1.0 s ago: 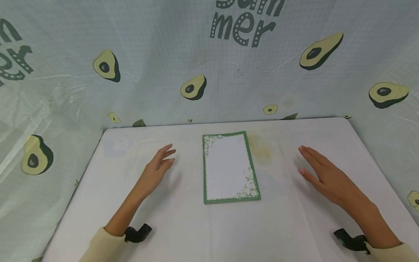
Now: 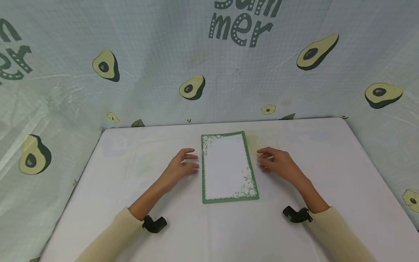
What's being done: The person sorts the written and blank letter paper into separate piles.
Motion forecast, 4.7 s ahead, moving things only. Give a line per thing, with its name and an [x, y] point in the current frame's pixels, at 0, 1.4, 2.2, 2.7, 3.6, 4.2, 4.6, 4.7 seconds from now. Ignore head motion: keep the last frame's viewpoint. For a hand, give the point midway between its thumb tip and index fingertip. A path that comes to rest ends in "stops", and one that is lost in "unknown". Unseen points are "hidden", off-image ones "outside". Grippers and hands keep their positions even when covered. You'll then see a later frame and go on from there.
green-bordered letter paper: [227, 166] [227, 168] [226, 161] [230, 155] [241, 151] [250, 152] [255, 151] [256, 150]
left hand: [193, 157] [201, 159] [200, 152] [201, 148] [212, 146] [219, 147] [224, 146] [225, 146]
right hand: [255, 157] [244, 156] [246, 152] [252, 149] [265, 145] [274, 147] [279, 147] [281, 147]

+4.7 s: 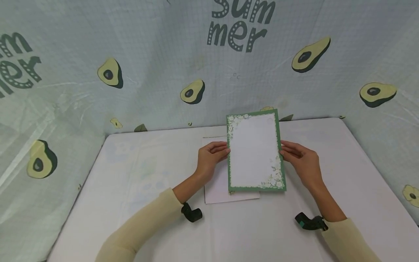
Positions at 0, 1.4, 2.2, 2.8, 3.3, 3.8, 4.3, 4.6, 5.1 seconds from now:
green-bordered letter paper: [255, 151] [277, 159] [284, 160] [288, 159] [290, 160] [290, 161] stops
left hand: [225, 147] [247, 153] [255, 154] [259, 152] [263, 152] [263, 155] [256, 153] [236, 152] [200, 158]
right hand: [279, 147] [303, 156] [307, 156] [311, 155] [313, 156] [312, 156] [312, 156] [314, 151] [281, 154]

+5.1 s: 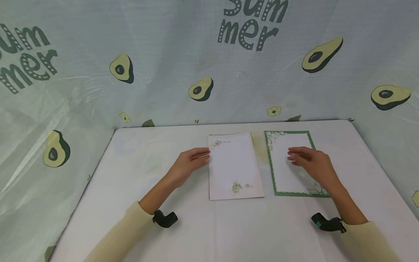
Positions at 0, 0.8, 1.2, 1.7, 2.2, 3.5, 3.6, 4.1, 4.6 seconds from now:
pale pink letter paper with writing: [234, 165] [233, 167] [233, 167] [233, 166] [230, 159] [217, 155] [215, 153] [206, 153] [199, 154]
left hand: [206, 155] [204, 161] [206, 160] [207, 158] [203, 155] [190, 152] [189, 152] [179, 152] [172, 153]
right hand: [288, 154] [254, 164] [254, 165] [251, 161] [251, 156] [238, 153] [236, 153] [227, 152] [220, 153]

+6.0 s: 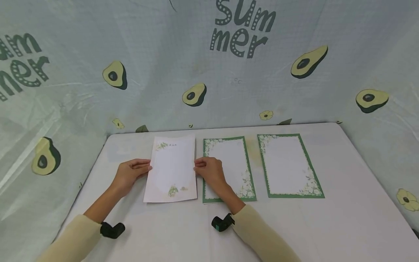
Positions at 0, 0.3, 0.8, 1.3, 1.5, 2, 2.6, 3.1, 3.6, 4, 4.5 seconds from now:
left hand: [148, 164] [149, 165] [148, 166] [145, 165] [158, 164] [181, 166] [192, 164] [199, 165] [202, 164] [202, 164] [204, 161]
right hand: [192, 166] [192, 167] [192, 166] [205, 159] [221, 156] [254, 158] [250, 159] [249, 162] [247, 162] stops

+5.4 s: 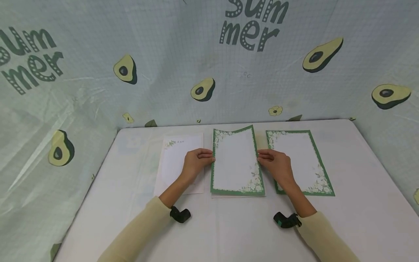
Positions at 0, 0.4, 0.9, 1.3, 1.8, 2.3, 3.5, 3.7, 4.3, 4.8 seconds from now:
green-bordered letter paper: [236, 162] [237, 161] [238, 160] [241, 158] [249, 159] [256, 159] [263, 158] [265, 158] [275, 156] [289, 155]
left hand: [211, 156] [212, 156] [213, 155] [216, 154] [223, 154] [230, 154] [237, 152] [239, 152] [249, 151] [262, 150]
right hand: [256, 155] [256, 156] [258, 154] [262, 153] [269, 154] [277, 154] [284, 153] [286, 153] [297, 154] [313, 152]

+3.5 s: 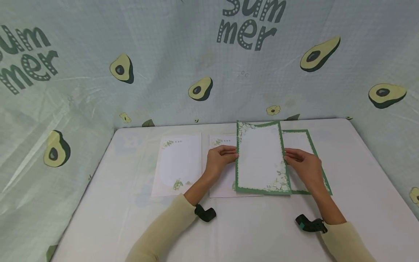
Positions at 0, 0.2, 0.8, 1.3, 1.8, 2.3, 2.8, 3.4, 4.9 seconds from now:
green-bordered letter paper: [261, 157] [263, 158] [273, 156] [286, 155] [296, 155] [298, 158] [295, 158] stops
left hand: [235, 152] [237, 152] [246, 150] [260, 149] [268, 152] [271, 154] [268, 154] [267, 153] [208, 154]
right hand: [282, 153] [284, 153] [294, 153] [310, 151] [319, 151] [319, 155] [318, 155] [316, 155] [251, 150]

